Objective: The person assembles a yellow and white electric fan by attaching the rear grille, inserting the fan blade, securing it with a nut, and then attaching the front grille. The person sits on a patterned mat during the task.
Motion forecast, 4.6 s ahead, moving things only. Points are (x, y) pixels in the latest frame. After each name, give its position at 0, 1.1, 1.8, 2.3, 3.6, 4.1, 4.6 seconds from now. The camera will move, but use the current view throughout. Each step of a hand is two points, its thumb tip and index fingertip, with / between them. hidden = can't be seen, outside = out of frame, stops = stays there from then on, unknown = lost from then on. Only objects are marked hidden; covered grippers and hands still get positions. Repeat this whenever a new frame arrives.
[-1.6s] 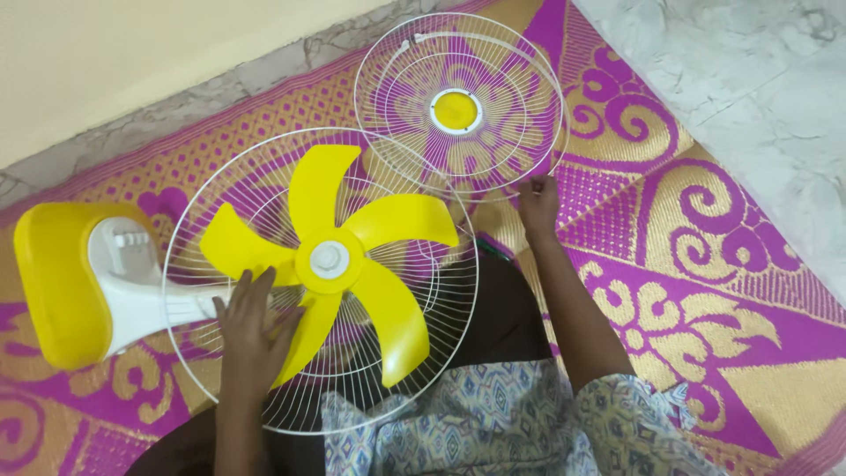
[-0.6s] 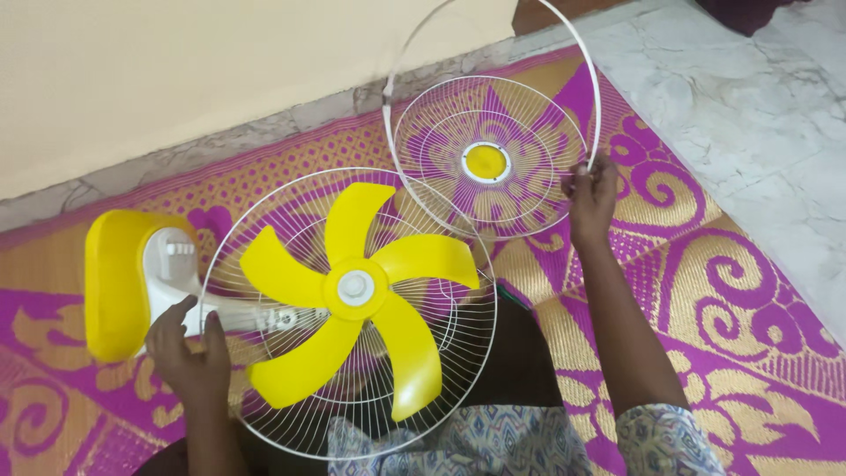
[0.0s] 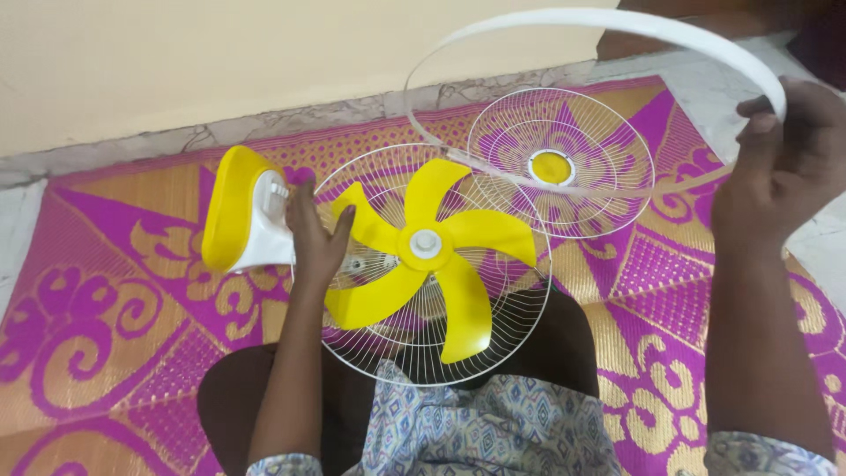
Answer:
yellow and white table fan: (386, 247) (370, 202) stops
white plastic rim ring: (592, 102) (415, 260) (421, 264) (416, 264) (414, 252) (405, 228) (403, 221)
left hand: (351, 211)/(309, 179) (284, 245)/(293, 232) (289, 245)/(286, 227) (283, 254)/(282, 235) (290, 261)/(289, 249) (288, 261)/(282, 244) (292, 254)/(290, 241)
right hand: (757, 115)/(771, 101) (526, 261)/(545, 240) (546, 236)/(550, 223) (542, 238)/(547, 225) (534, 249)/(542, 229) (525, 209)/(531, 190) (523, 197)/(526, 183)

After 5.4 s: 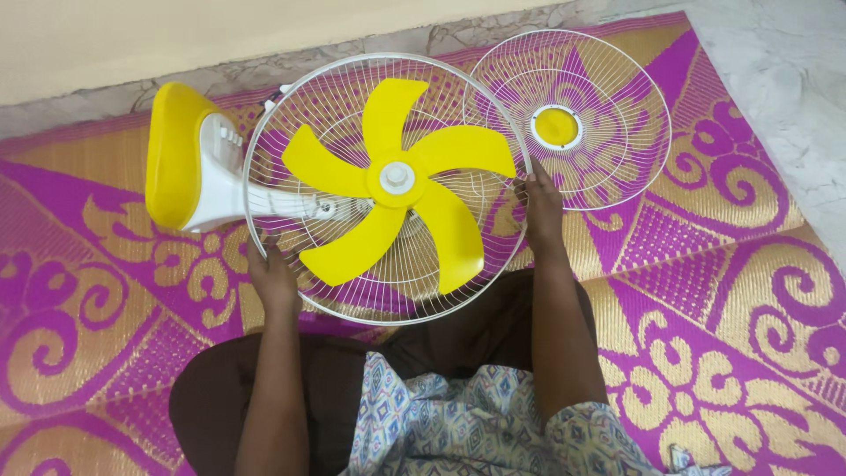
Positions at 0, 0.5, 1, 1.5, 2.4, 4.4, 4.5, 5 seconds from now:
white plastic rim ring: (389, 189) (387, 183) (389, 166) (390, 168) (389, 173) (370, 182) (367, 188) (376, 195)
white front grille with yellow cap: (556, 127) (556, 127) (556, 127) (556, 127) (561, 118) outside outside (422, 142)
left hand: (273, 247)/(261, 229) (280, 246)/(268, 230) (405, 273)/(397, 251) (429, 292)/(439, 271) (437, 296)/(440, 276) (268, 223)/(261, 199) (262, 224)/(265, 195) (249, 224)/(244, 193)
right hand: (531, 175)/(528, 156) (525, 184)/(530, 161) (516, 192)/(523, 175) (519, 189)/(526, 175) (546, 180)/(560, 165) (762, 209)/(752, 215) (727, 207)/(720, 216) (555, 238)/(547, 235)

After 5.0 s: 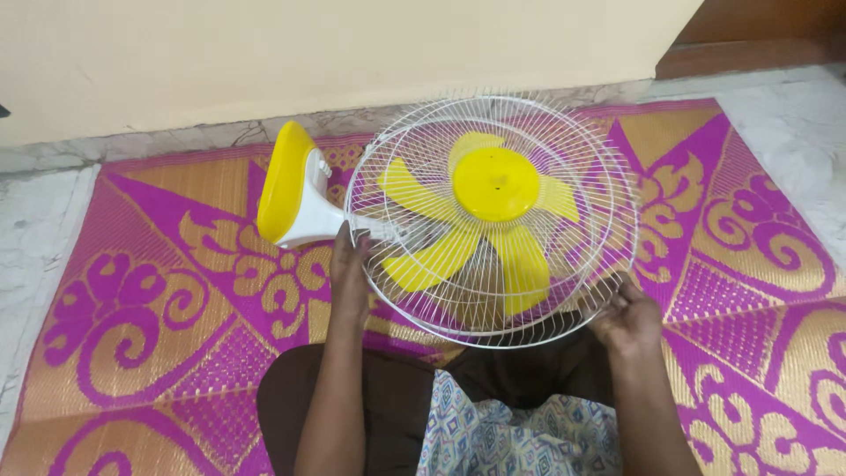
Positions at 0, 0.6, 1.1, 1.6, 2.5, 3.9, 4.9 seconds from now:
white front grille with yellow cap: (496, 188) (482, 192) (484, 190) (481, 190) (474, 189) stops
left hand: (366, 242)/(357, 217) (377, 250)/(358, 222) (379, 249)/(351, 222) (373, 253)/(342, 226) (363, 246)/(337, 225) stops
right hand: (626, 282)/(620, 279) (601, 268)/(599, 271) (607, 263)/(599, 271) (605, 263)/(588, 259) (572, 257)/(601, 250) (558, 261)/(583, 235) (559, 259)/(589, 230)

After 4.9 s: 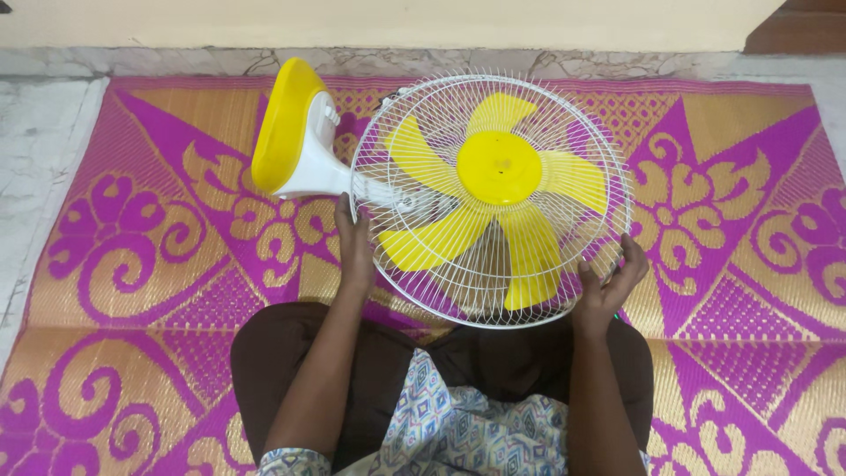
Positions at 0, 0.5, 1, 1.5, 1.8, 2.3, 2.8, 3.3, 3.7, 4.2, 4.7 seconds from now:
white plastic rim ring: (489, 201) (493, 201) (493, 201) (493, 206) (492, 200) (490, 197) (489, 196) (491, 191) (492, 190) (498, 190) (503, 189)
left hand: (363, 214)/(344, 193) (364, 208)/(357, 189) (366, 207)/(359, 191) (378, 213)/(366, 200) (379, 212)/(363, 199) (397, 218)/(365, 199) (379, 224)/(364, 199) (448, 320)/(448, 280) (446, 297)/(449, 287) (449, 302)/(453, 288) (462, 313)/(472, 283)
right hand: (581, 261)/(624, 236) (581, 265)/(616, 231) (585, 268)/(614, 233) (468, 266)/(494, 218) (396, 270)/(402, 203) (396, 271)/(407, 207) (400, 265)/(414, 203) (490, 328)/(490, 311) (498, 318)/(485, 311) (506, 320)/(489, 312) (556, 302)/(594, 288)

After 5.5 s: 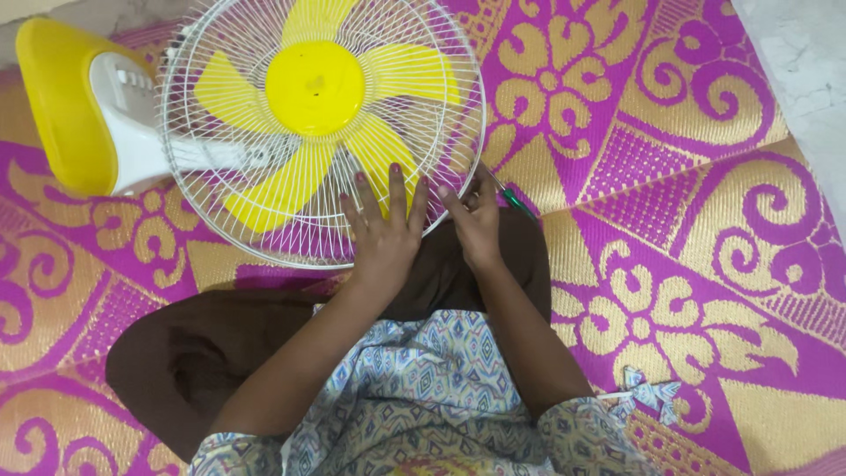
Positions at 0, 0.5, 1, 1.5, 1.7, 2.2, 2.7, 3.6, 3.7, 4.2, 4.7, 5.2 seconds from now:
white plastic rim ring: (324, 122) (334, 128) (345, 132) (345, 137) (342, 136) (340, 131) (344, 129) (354, 149) (355, 151) (344, 146) (344, 150) (335, 135)
white front grille with yellow cap: (315, 90) (323, 98) (330, 109) (331, 117) (338, 126) (346, 127) (349, 125) (356, 133) (357, 134) (346, 134) (342, 135) (330, 115)
left hand: (406, 214)/(420, 175) (454, 189)/(441, 137) (491, 56)/(475, 35) (487, 57)/(468, 37) outside outside outside (292, 13)/(290, 13) (295, 15)/(289, 15) (309, 1)/(309, 6) (326, 12)/(329, 8) outside
right hand: (445, 191)/(467, 160) (478, 112)/(479, 111) (480, 104)/(473, 93) (474, 113)/(474, 101) (473, 119)/(477, 103) (458, 91)/(488, 57) (319, 89)/(333, 16) (321, 94)/(334, 22) (320, 93)/(334, 23) (314, 93)/(328, 21) stops

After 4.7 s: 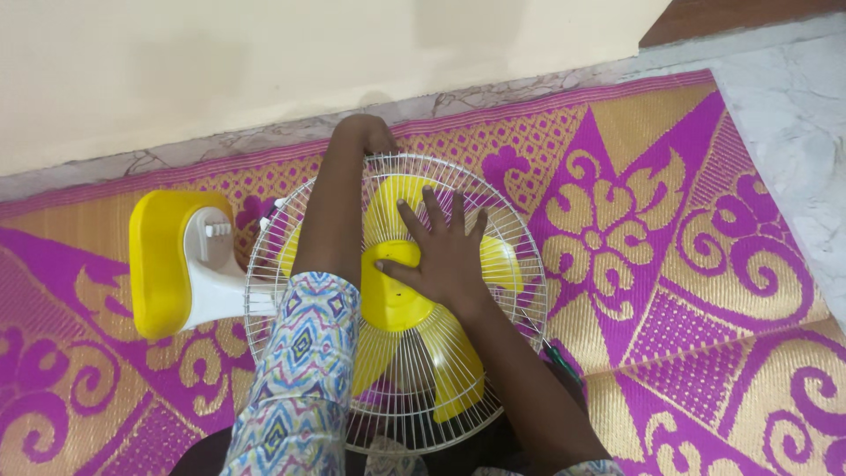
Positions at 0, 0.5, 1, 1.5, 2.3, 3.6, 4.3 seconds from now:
yellow and white table fan: (333, 297) (333, 297) (333, 297) (333, 297) (333, 297) (333, 297) (360, 273)
white plastic rim ring: (397, 304) (396, 308) (396, 303) (398, 303) (380, 311) stops
left hand: (392, 162)/(394, 156) (337, 147)/(337, 142) (242, 276)/(250, 265) (254, 286)/(265, 273) (235, 346)/(260, 322) (299, 372)/(276, 334) (184, 251)/(156, 238)
right hand: (380, 268)/(404, 203) (380, 269)/(402, 205) (385, 262)/(404, 198) (385, 264)/(402, 204) (303, 390)/(298, 327) (352, 454)/(328, 408) (343, 450)/(333, 400)

